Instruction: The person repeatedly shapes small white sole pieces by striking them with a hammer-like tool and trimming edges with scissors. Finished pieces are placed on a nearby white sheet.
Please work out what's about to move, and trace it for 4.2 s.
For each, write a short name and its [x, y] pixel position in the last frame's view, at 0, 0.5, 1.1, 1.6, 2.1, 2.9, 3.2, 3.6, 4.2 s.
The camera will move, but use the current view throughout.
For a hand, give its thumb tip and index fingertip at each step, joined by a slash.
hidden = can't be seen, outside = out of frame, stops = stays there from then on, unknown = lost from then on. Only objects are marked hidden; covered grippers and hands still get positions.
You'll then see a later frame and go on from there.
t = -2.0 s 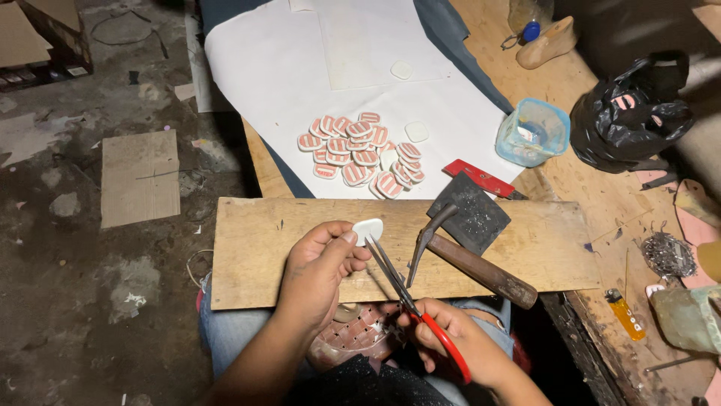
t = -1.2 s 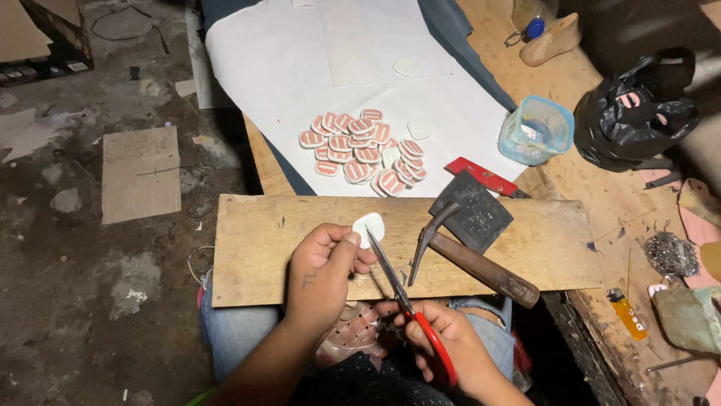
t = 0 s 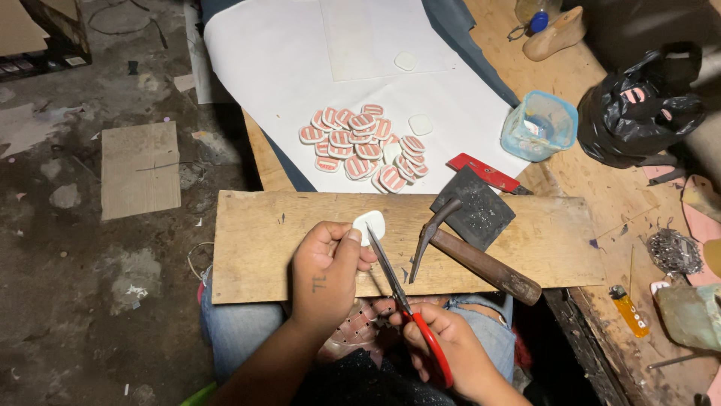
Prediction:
small white and pink piece: [368, 228] [369, 230] [365, 236] [363, 241] [356, 231] [365, 240] [368, 239] [364, 239] [359, 233]
left hand: [356, 234]/[361, 234] [357, 237]/[362, 237] [351, 235]/[357, 230] [348, 234]/[358, 238] [349, 238]/[349, 229] [349, 231]/[361, 239] [350, 231]/[364, 239] [348, 226]/[361, 236] [357, 240]/[357, 220]
right hand: [406, 327]/[392, 320] [407, 329]/[395, 323] [419, 325]/[400, 329] [410, 328]/[402, 328] [410, 335]/[399, 321] [416, 328]/[402, 333] [415, 327]/[405, 328] [410, 329]/[404, 329] [408, 334]/[416, 320]

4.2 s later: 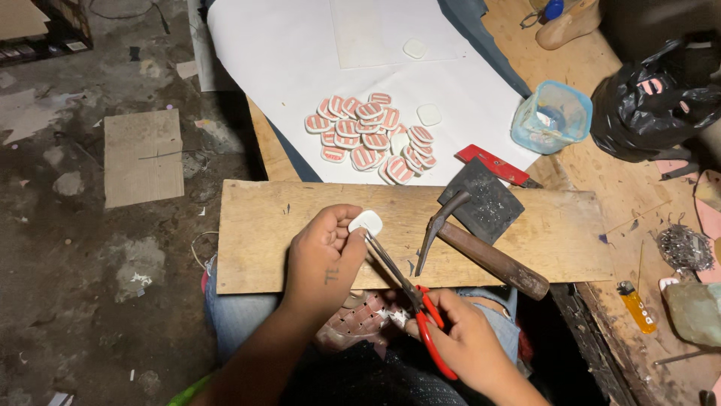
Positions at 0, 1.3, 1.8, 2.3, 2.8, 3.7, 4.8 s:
red-handled scissors: [413, 300] [411, 295] [411, 294] [416, 305] [523, 203] stops
wooden-handled hammer: [471, 248] [471, 248] [471, 248] [471, 248] [471, 248] [488, 256] [471, 315]
small white and pink piece: [365, 226] [364, 233] [362, 235] [357, 223] [367, 230] [386, 238] [406, 280]
left hand: [363, 232]/[363, 212] [360, 234]/[361, 222] [357, 234]/[359, 223] [349, 225]/[349, 207] [361, 233]/[361, 212] [374, 243]/[377, 228] [391, 276]/[395, 269]
right hand: [413, 327]/[421, 313] [419, 322]/[418, 303] [416, 323]/[422, 300] [425, 332]/[434, 307] [524, 227]/[548, 212] [474, 279]/[489, 243] [424, 314]/[442, 297]

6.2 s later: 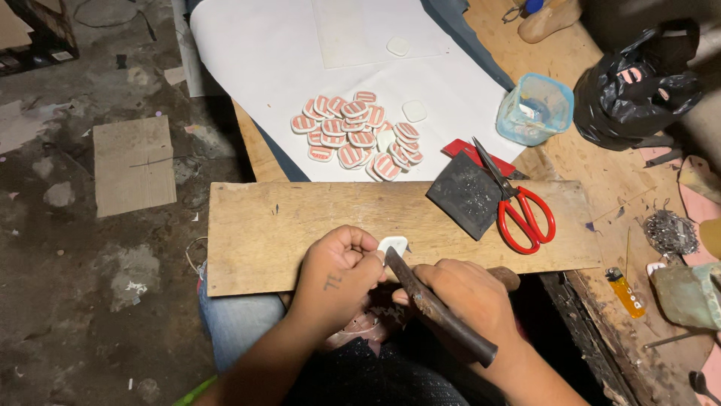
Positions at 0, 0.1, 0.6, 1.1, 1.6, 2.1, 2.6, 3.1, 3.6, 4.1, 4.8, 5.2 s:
wooden-handled hammer: [446, 304] [444, 304] [451, 311] [442, 238] [417, 234] [409, 233] [418, 252] [407, 249] [414, 235] [463, 257] [436, 279] [430, 289]
small white and pink piece: [392, 249] [393, 249] [400, 269] [375, 235] [375, 230] [374, 232] [376, 233] [375, 230] [376, 231] [377, 224] [388, 245] [383, 237]
left hand: [380, 255]/[378, 250] [380, 262]/[381, 256] [383, 269]/[386, 267] [372, 255]/[373, 247] [367, 246]/[370, 240] [370, 246]/[360, 237] [372, 248]/[365, 232] [370, 242]/[365, 235] [374, 250]/[364, 236] [363, 231]/[366, 224] [374, 250]/[381, 242] [368, 239]/[373, 236]
right hand: [401, 304]/[414, 278] [402, 303]/[414, 279] [396, 297]/[421, 289] [435, 263]/[447, 240] [404, 252]/[405, 236] [396, 251]/[399, 234] [405, 264]/[404, 233] [395, 256]/[396, 225] [403, 244]/[403, 225] [441, 282]/[445, 258] [412, 287]/[416, 259] [418, 291]/[418, 265]

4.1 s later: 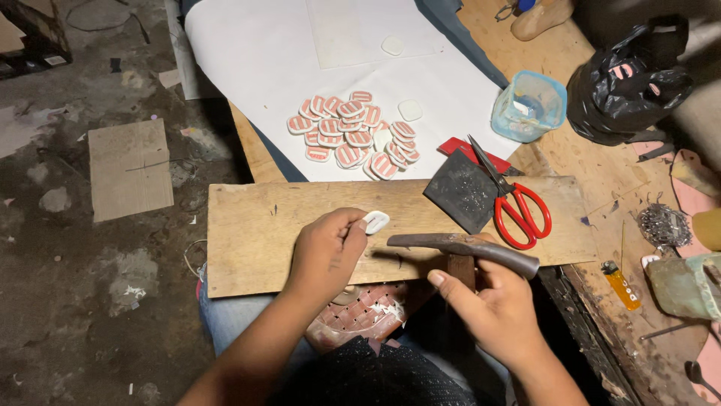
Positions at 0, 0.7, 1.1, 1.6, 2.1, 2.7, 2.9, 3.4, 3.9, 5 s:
wooden-handled hammer: [461, 254] [434, 275] [428, 285] [426, 285] [437, 276] [425, 293] [420, 294] [425, 277] [419, 300] [416, 252]
small white and pink piece: [375, 222] [386, 243] [381, 235] [388, 248] [378, 248] [374, 258] [372, 258] [381, 253] [385, 246] [373, 241]
left hand: [361, 230]/[364, 223] [372, 248]/[380, 240] [366, 238]/[371, 234] [376, 251]/[380, 248] [373, 253]/[377, 238] [377, 262]/[383, 250] [372, 258]/[377, 248] [366, 252]/[380, 246] [374, 243]/[379, 229] [365, 256]/[364, 227]
right hand: [439, 278]/[443, 255] [411, 284]/[414, 256] [417, 288]/[417, 262] [409, 298]/[407, 264] [414, 288]/[414, 266] [409, 295]/[406, 268] [405, 300]/[401, 269] [402, 284]/[404, 263] [408, 301]/[406, 278] [404, 270]/[398, 243]

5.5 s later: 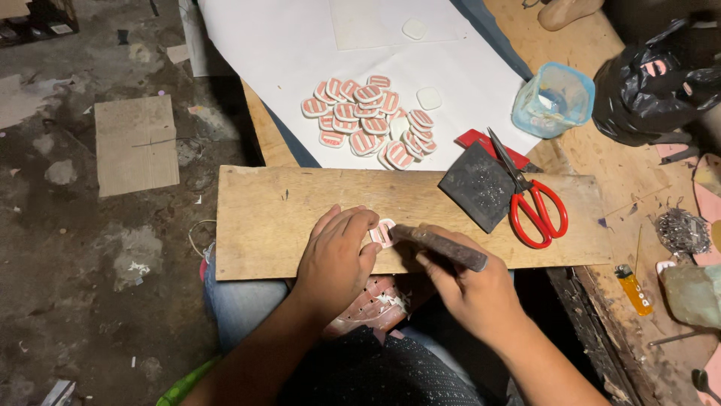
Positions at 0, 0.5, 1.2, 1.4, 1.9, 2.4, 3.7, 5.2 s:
red-handled scissors: [523, 186] [523, 186] [523, 186] [523, 186] [523, 186] [523, 186] [523, 186] [437, 267]
wooden-handled hammer: [437, 249] [418, 237] [415, 238] [407, 238] [433, 228] [473, 228] stops
small white and pink piece: [383, 233] [383, 233] [380, 233] [376, 230] [382, 232] [379, 209] [550, 104] [550, 104]
left hand: [374, 246]/[375, 220] [378, 255]/[381, 241] [377, 255]/[378, 245] [377, 259]/[377, 251] [383, 253]/[377, 243] [365, 205]/[369, 208] [388, 200]/[378, 198] [375, 195]/[376, 181]
right hand: [422, 266]/[417, 238] [405, 253]/[405, 227] [404, 253]/[400, 225] [392, 251]/[390, 223] [418, 240]/[418, 210] [433, 220]/[435, 193] [428, 158]/[431, 146] [440, 285]/[430, 278]

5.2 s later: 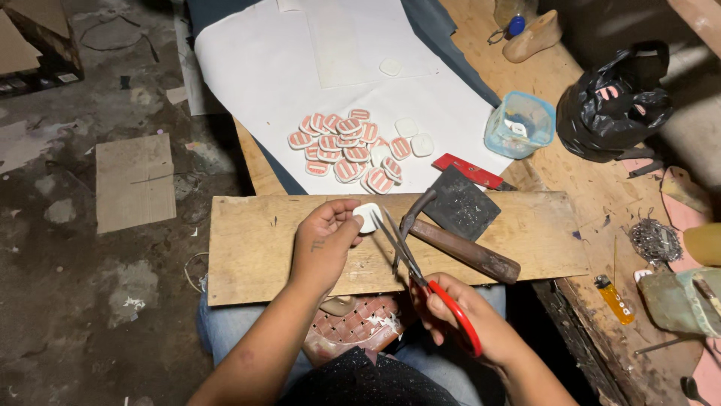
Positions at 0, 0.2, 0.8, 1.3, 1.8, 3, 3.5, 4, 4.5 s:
red-handled scissors: [421, 284] [421, 285] [421, 287] [416, 284] [420, 290] [406, 287] [407, 285] [406, 290] [411, 296]
left hand: [360, 219]/[361, 205] [358, 218]/[362, 207] [354, 222]/[364, 213] [355, 221]/[365, 211] [358, 223]/[359, 215] [353, 229]/[359, 215] [352, 231]/[357, 216] [345, 226]/[351, 208] [344, 219]/[351, 225]
right hand: [426, 302]/[417, 296] [430, 296]/[413, 299] [425, 297]/[420, 304] [420, 298]/[420, 301] [421, 307]/[421, 305] [413, 314]/[422, 297] [416, 310]/[420, 296] [408, 317]/[414, 303] [417, 309]/[408, 313]

